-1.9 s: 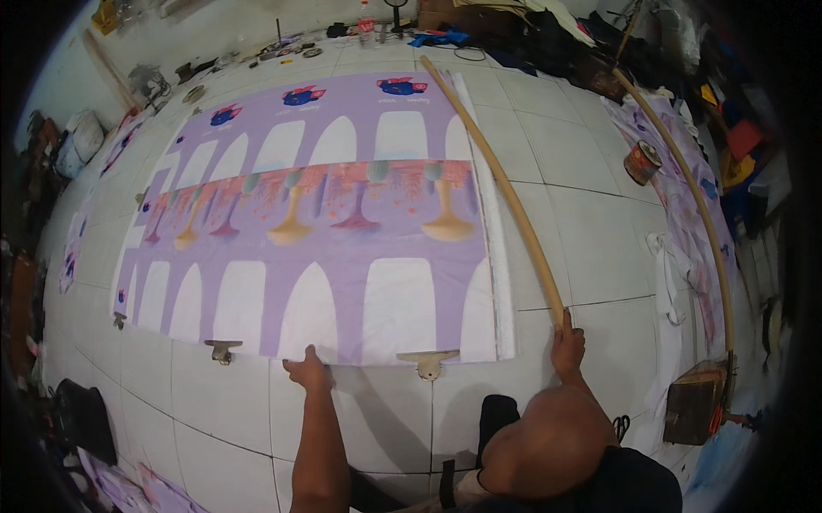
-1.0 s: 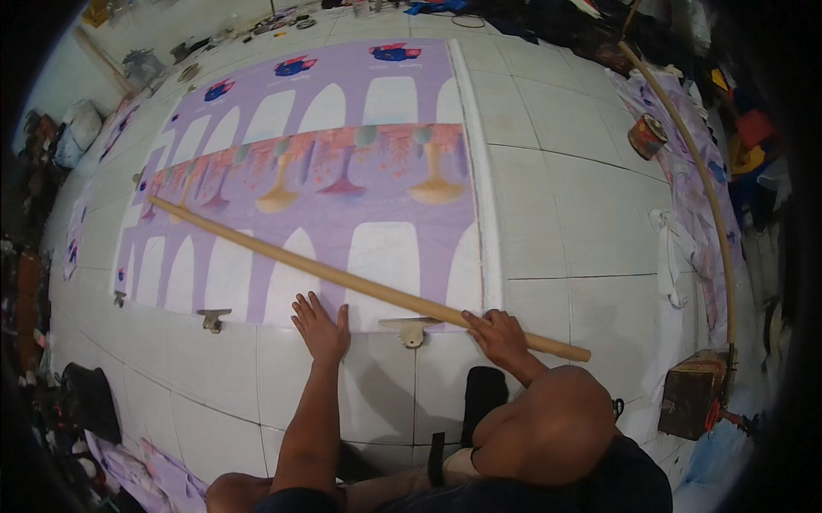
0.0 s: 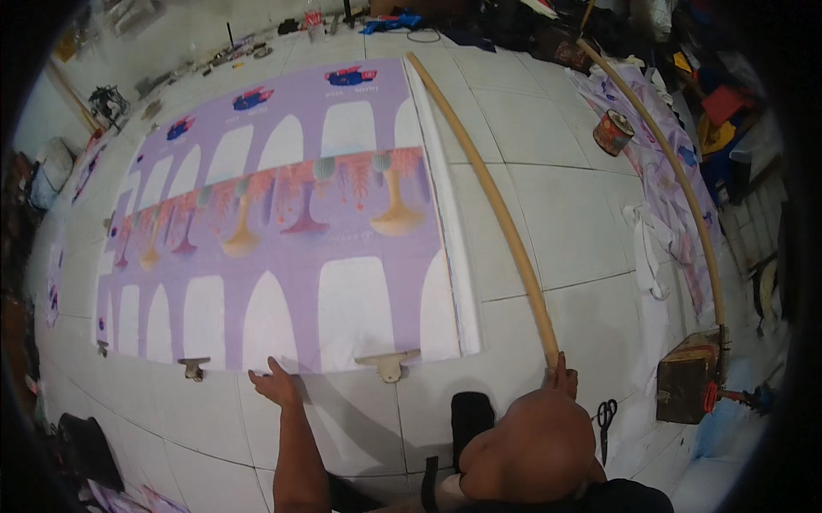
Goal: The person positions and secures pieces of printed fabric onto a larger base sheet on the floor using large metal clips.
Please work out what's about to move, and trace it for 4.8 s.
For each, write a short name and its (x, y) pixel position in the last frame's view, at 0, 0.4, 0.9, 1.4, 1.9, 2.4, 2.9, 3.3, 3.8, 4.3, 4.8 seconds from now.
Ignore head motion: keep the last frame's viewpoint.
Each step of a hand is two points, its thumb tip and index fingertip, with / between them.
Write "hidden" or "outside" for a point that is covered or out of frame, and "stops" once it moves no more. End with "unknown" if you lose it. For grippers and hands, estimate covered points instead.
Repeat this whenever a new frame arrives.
long cardboard tube: (500, 209) (498, 173) (279, 290) (272, 158) (258, 229) (359, 197) (472, 184) (488, 172) (324, 261) (298, 354) (304, 299)
left hand: (273, 361)/(252, 370) (276, 360)/(262, 370) (262, 351)/(235, 351) (268, 357)/(240, 356) (271, 359)/(243, 356) (252, 364)/(230, 365) (255, 356)/(257, 358) (256, 352)/(258, 352) (265, 354)/(265, 354) (266, 375)/(261, 372) (294, 368)/(271, 356)
right hand: (554, 373)/(564, 355) (559, 342)/(567, 323) (423, 299)/(408, 282) (368, 196)/(361, 180) (374, 260)/(362, 241) (472, 299)/(470, 276) (541, 334)/(550, 314) (543, 320)/(552, 301) (464, 311)/(455, 288) (479, 346)/(465, 328) (469, 330)/(458, 309)

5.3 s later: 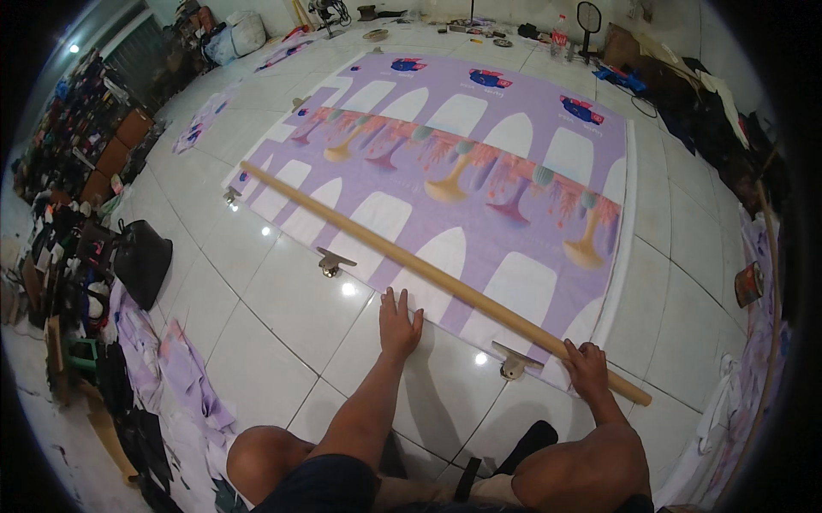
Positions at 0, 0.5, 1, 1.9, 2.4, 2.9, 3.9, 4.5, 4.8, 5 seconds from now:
long cardboard tube: (441, 278) (420, 286) (539, 234) (682, 284) (676, 303) stops
left hand: (422, 312)/(406, 292) (418, 303)/(399, 289) (425, 307)/(396, 283) (410, 296)/(386, 278) (438, 322)/(420, 295) (409, 293)/(386, 290) (405, 287)/(405, 294) (400, 303)/(406, 307) (412, 298)/(407, 306) (412, 302)/(408, 312)
right hand: (565, 365)/(568, 342) (530, 355)/(530, 333) (575, 332)/(585, 311) (634, 397)/(651, 391) (587, 319)/(598, 298) (634, 344)/(652, 332) (522, 434)/(528, 418) (504, 449)/(510, 439) (500, 446)/(509, 437) (518, 452)/(526, 447)

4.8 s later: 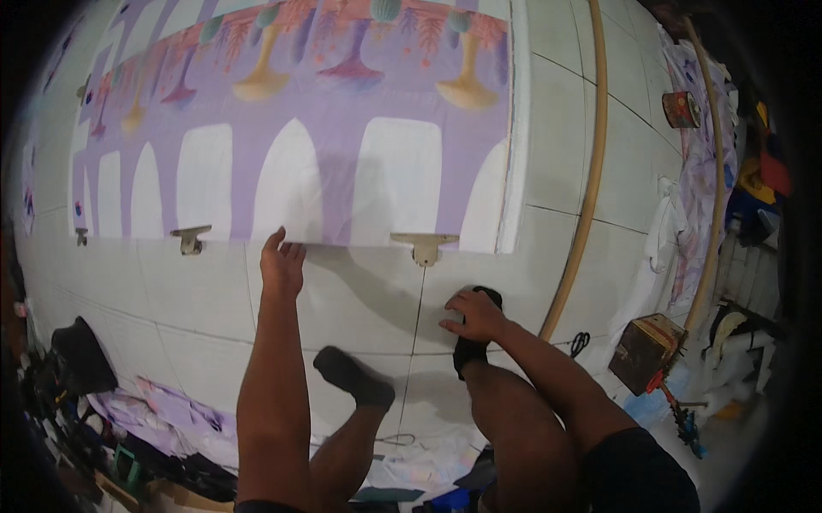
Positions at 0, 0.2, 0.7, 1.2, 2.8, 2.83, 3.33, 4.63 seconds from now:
left hand: (282, 229)/(284, 230) (285, 228)/(289, 234) (285, 225)/(290, 232) (331, 238)/(331, 238) (368, 362)/(371, 369) (361, 382)/(365, 391) outside (128, 484)/(139, 479)
right hand: (447, 327)/(451, 311) (465, 338)/(471, 326) (425, 473)/(422, 465) (411, 443)/(410, 441) (525, 299)/(536, 289) (525, 322)/(536, 310) (501, 484)/(507, 467) (155, 501)/(178, 488)

